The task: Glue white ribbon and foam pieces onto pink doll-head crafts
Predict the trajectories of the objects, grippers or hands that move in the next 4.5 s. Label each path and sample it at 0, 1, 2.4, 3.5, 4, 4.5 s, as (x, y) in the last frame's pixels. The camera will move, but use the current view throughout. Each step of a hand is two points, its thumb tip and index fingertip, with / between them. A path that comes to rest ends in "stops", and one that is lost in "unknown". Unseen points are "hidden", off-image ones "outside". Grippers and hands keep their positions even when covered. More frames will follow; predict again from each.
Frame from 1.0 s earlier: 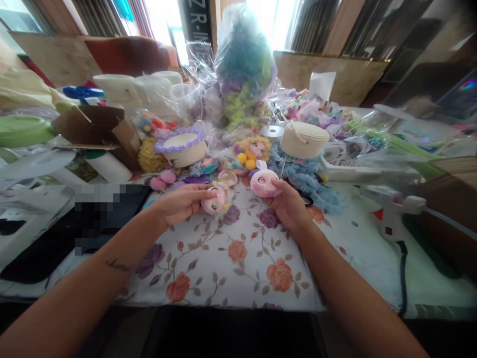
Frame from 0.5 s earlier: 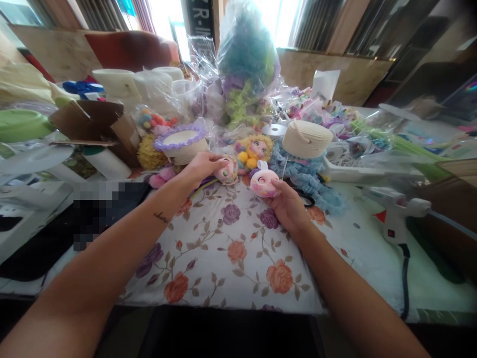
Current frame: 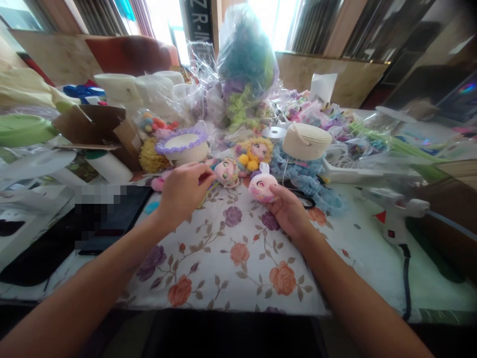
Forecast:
pink doll head with white tag: (263, 187) (259, 192) (258, 198) stops
yellow-green pipe cleaner: hidden (194, 170) (231, 181) (225, 217) (226, 213) (238, 194)
left hand: (213, 174)/(211, 180) (184, 184)/(179, 191) (242, 203)/(242, 212) (125, 145)/(126, 145) unknown
right hand: (270, 185)/(263, 183) (265, 189)/(263, 188) (236, 220)/(235, 223) (242, 235)/(247, 239) (241, 232)/(245, 236) (239, 224)/(246, 223)

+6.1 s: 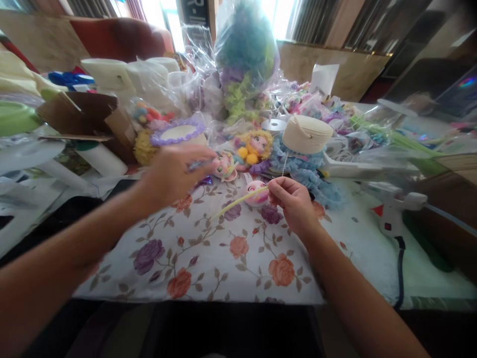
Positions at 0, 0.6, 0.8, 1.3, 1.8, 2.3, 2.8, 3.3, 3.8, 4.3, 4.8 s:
pink doll head with white tag: (257, 193) (257, 193) (257, 193) (257, 193) (256, 194) (277, 178) (243, 207) (234, 211) stops
yellow-green pipe cleaner: (238, 201) (249, 198) (245, 193) (247, 198) hidden hidden hidden (234, 199) hidden hidden hidden
left hand: (214, 163)/(214, 154) (234, 207)/(233, 217) (210, 201)/(210, 208) (236, 208)/(239, 200) (219, 189)/(222, 187) (237, 185)/(240, 183) (235, 190)/(251, 195) (234, 201)/(240, 205) (234, 195)/(244, 201) (233, 192)/(248, 201) (233, 197)/(244, 204)
right hand: (268, 182)/(271, 191) (269, 183)/(272, 194) (280, 176)/(281, 186) (261, 186)/(264, 197) (249, 205)/(257, 177) (263, 185)/(273, 172) (237, 218)/(247, 192) (234, 223)/(236, 197) (231, 225)/(237, 195) stops

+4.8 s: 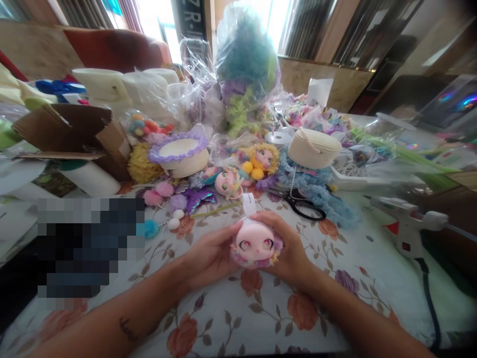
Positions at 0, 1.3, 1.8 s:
pink doll head with white tag: (255, 244) (258, 225) (265, 215)
left hand: (244, 222)/(259, 232) (249, 214)/(260, 224) (226, 92)/(227, 89)
right hand: (246, 257)/(251, 219) (250, 241)/(257, 209) (260, 225)/(268, 192)

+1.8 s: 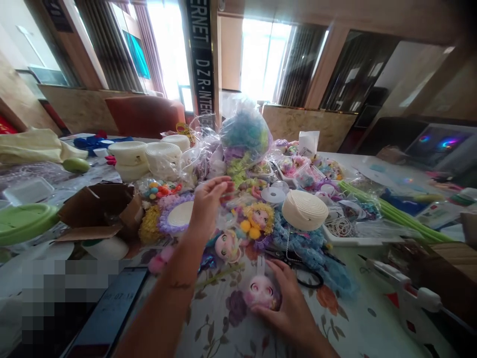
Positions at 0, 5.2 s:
pink doll head with white tag: (261, 292) (254, 268)
large clear bag of colorful yarn: (245, 131) (315, 163)
left hand: (226, 186)/(227, 182) (217, 185)/(213, 178)
right hand: (258, 301)/(263, 264) (282, 155)/(285, 152)

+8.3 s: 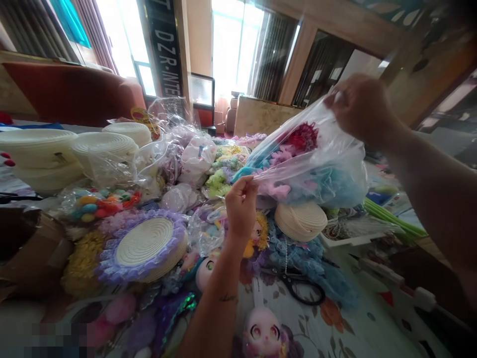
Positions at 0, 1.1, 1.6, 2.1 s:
large clear bag of colorful yarn: (313, 161) (309, 171) (303, 170) (305, 176)
left hand: (258, 180)/(260, 183) (227, 169)/(234, 182) (317, 216)/(313, 230) (222, 208)/(228, 191)

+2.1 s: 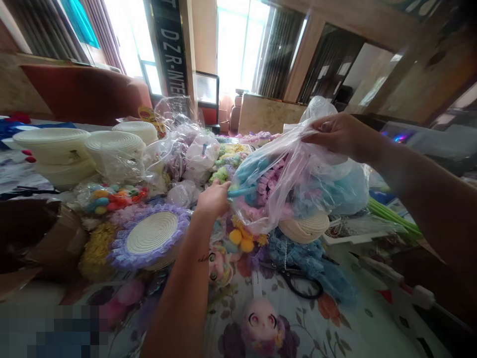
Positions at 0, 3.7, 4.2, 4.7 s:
large clear bag of colorful yarn: (306, 174) hidden hidden (319, 163)
left hand: (225, 205)/(230, 188) (204, 165)/(196, 161) (183, 172)/(180, 167) (181, 177)/(178, 171)

